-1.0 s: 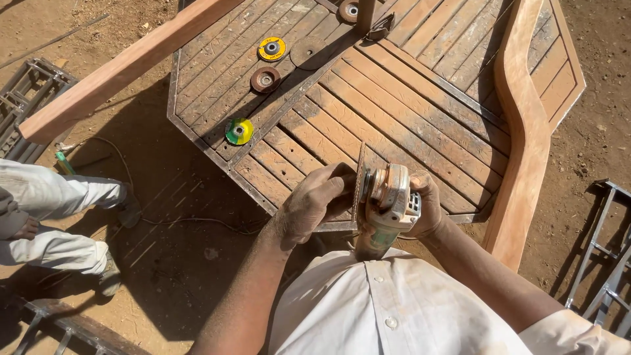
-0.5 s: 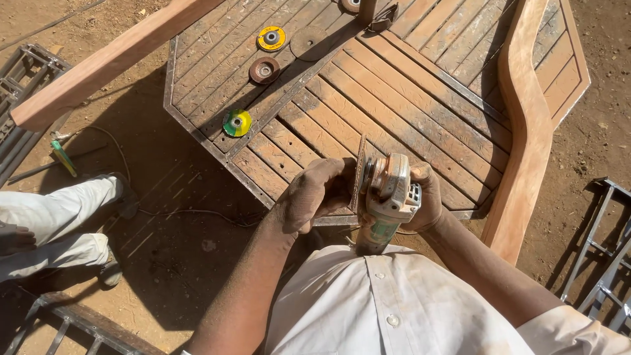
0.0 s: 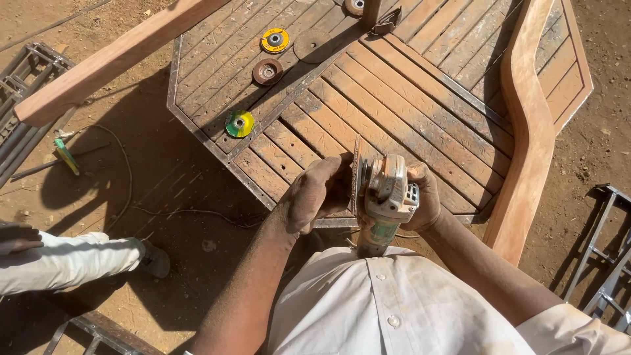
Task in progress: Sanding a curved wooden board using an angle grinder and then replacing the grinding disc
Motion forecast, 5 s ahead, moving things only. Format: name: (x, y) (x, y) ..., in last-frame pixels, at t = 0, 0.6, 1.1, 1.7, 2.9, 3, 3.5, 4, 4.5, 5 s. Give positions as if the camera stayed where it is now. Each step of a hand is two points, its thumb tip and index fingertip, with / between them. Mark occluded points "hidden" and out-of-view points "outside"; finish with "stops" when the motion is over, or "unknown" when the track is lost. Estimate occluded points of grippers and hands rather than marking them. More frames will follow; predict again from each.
green and silver angle grinder: (385, 204) (383, 205) (387, 200) (409, 194) (422, 189) (414, 187) (369, 161) (352, 165) (360, 169) (378, 170)
reddish-brown flap disc: (356, 176) (353, 175) (359, 171) (387, 163) (394, 155) (387, 155) (290, 153) (279, 160) stops
small metal lock nut: hidden hidden hidden hidden hidden hidden hidden hidden (347, 114) (364, 121)
left hand: (349, 158)/(357, 174) (356, 151)/(348, 187) (359, 151)/(357, 177) (381, 153)/(377, 168) (376, 149)/(384, 167) (374, 152)/(381, 163) (285, 162)/(285, 172) (289, 151)/(290, 151) (342, 110)/(340, 108) (361, 114)/(361, 116)
right hand: (404, 172)/(360, 177) (394, 167)/(361, 190) (406, 165)/(363, 180) (420, 154)/(380, 172) (436, 150)/(399, 174) (429, 147)/(393, 172) (387, 129)/(353, 149) (367, 136)/(340, 142) (367, 145)/(351, 135) (392, 144)/(371, 137)

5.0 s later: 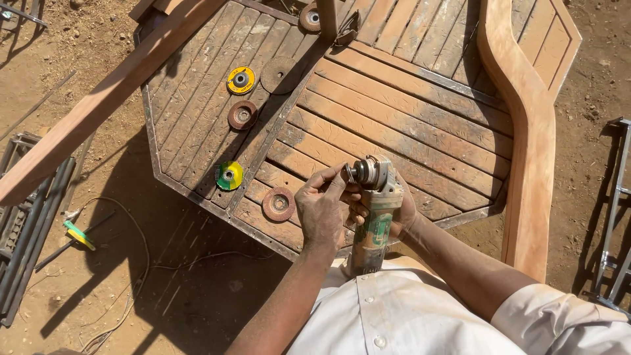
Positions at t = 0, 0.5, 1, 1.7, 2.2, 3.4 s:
green and silver angle grinder: (377, 213) (396, 219) (413, 223) (406, 222) (401, 221) (396, 243)
small metal lock nut: (348, 174) (369, 183) (391, 187) (395, 186) (374, 184) (375, 212)
left hand: (344, 169)/(344, 169) (362, 185)/(357, 174) (384, 196)/(390, 174) (390, 183)/(383, 180) (379, 187)/(370, 182) (363, 202)/(355, 192)
right hand: (384, 183)/(360, 181) (403, 181)/(377, 188) (424, 183)/(396, 199) (410, 178)/(383, 201) (408, 177)/(389, 202) (397, 196)/(375, 226)

